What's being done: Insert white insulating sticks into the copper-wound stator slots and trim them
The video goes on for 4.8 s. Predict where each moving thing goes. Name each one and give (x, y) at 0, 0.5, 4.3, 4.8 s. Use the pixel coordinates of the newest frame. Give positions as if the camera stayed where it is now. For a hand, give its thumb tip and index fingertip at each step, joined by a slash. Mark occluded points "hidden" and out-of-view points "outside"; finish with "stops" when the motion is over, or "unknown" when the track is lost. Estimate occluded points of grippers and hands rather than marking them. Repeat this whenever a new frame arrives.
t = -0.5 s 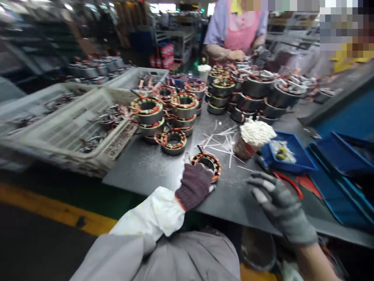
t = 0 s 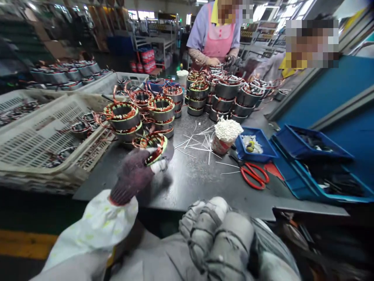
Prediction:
copper-wound stator: (153, 148) (149, 135) hidden hidden
left hand: (163, 160)/(157, 153) (138, 169)/(134, 155) outside outside
right hand: outside/(190, 271) (203, 201)/(192, 193) unknown

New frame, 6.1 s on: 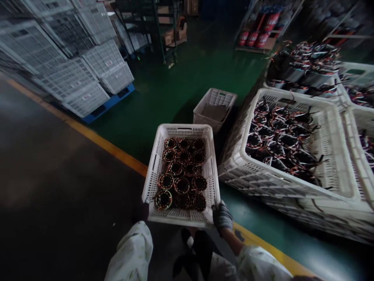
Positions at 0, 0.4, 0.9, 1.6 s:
white plastic crate of stators: (182, 174) (190, 195) (211, 224) (262, 271)
left hand: (148, 198)/(144, 199) (159, 242)/(154, 244) outside outside
right hand: (216, 206)/(219, 202) (233, 220)/(236, 213) (264, 229)/(259, 218) (302, 236)/(290, 223)

